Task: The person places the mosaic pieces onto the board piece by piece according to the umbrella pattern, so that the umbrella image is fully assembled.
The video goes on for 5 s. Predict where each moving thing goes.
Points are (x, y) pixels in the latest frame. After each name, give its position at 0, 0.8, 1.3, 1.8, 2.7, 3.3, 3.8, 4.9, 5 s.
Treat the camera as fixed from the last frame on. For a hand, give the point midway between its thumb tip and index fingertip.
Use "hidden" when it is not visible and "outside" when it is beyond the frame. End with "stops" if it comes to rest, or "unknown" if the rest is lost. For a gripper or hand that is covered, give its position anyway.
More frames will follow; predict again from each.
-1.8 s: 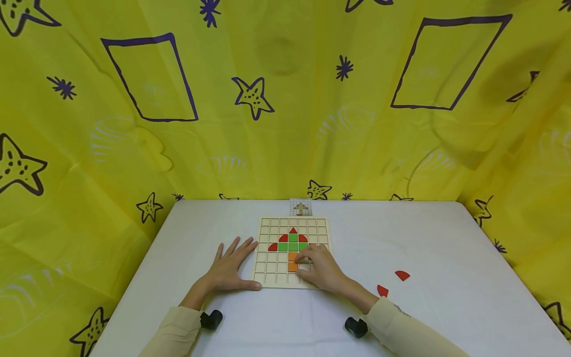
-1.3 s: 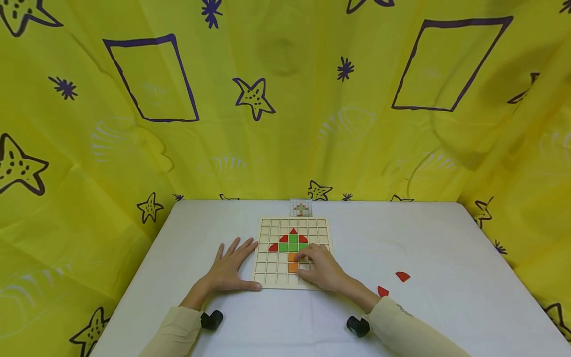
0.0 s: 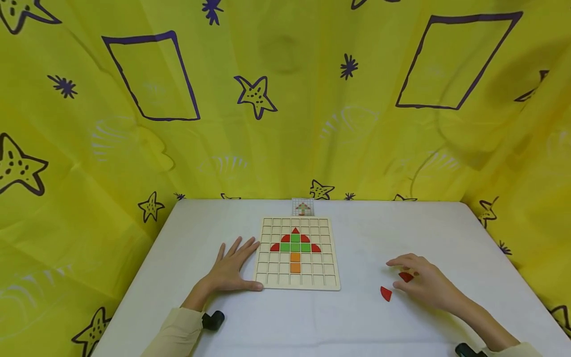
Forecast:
red quarter-circle mosaic piece: (406, 277) (402, 275) (400, 275) (400, 275) (393, 268) (358, 261) (330, 263) (297, 277) (296, 277)
right hand: (395, 276) (406, 277) (403, 278) (405, 278) (398, 272) (364, 266) (336, 268) (301, 280) (301, 280)

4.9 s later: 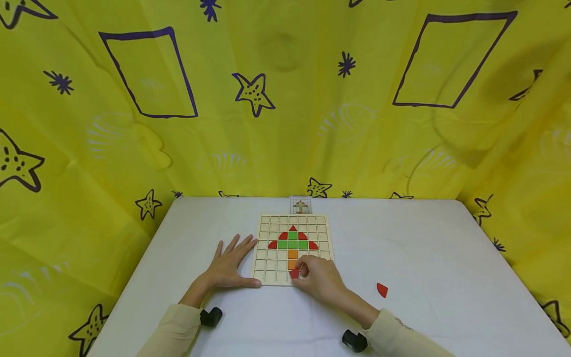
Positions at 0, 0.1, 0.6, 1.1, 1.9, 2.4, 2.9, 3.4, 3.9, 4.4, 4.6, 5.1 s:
right hand: (299, 277) (298, 277) (296, 279) (294, 279) (297, 278) (297, 276) (300, 275) (327, 275) (362, 281) (382, 288) (387, 292) (389, 294)

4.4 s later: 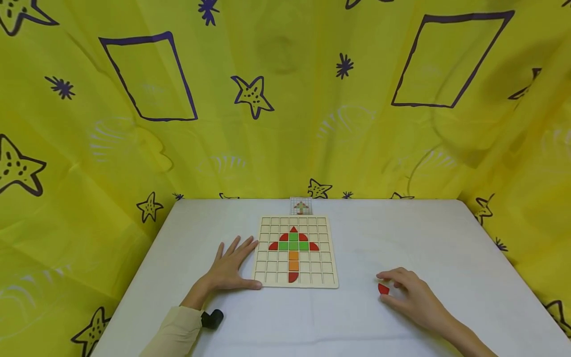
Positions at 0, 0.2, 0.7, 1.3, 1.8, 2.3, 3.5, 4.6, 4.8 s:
red quarter-circle mosaic piece: (384, 290) (384, 290) (383, 289) (383, 288) (370, 279) (350, 264) (293, 267) (283, 276) (283, 276)
right hand: (383, 289) (388, 292) (390, 295) (389, 293) (378, 282) (358, 268) (300, 271) (289, 278) (289, 279)

